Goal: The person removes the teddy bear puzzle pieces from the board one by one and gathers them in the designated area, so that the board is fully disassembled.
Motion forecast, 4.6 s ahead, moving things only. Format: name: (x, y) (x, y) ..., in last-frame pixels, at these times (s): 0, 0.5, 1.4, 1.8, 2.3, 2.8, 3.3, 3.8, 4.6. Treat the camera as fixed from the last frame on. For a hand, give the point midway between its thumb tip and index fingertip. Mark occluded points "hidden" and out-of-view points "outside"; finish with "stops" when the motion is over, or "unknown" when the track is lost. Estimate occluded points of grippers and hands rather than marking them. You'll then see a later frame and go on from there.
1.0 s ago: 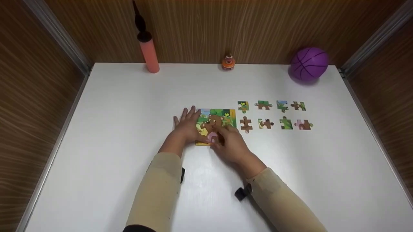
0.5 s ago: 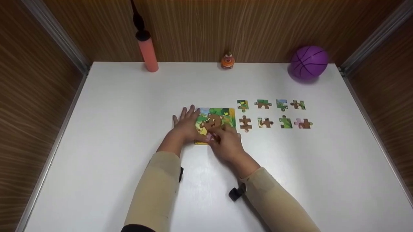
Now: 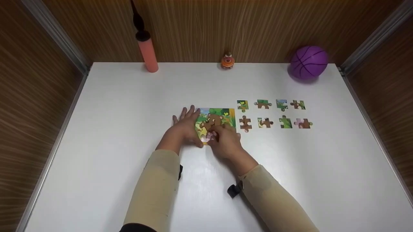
yellow and pink corner puzzle piece with bear foot: (203, 135) (203, 135) (206, 135) (215, 137) (233, 141) (246, 143) stops
right hand: (213, 133) (212, 134) (215, 134) (224, 136) (241, 141) (255, 143) (256, 144) stops

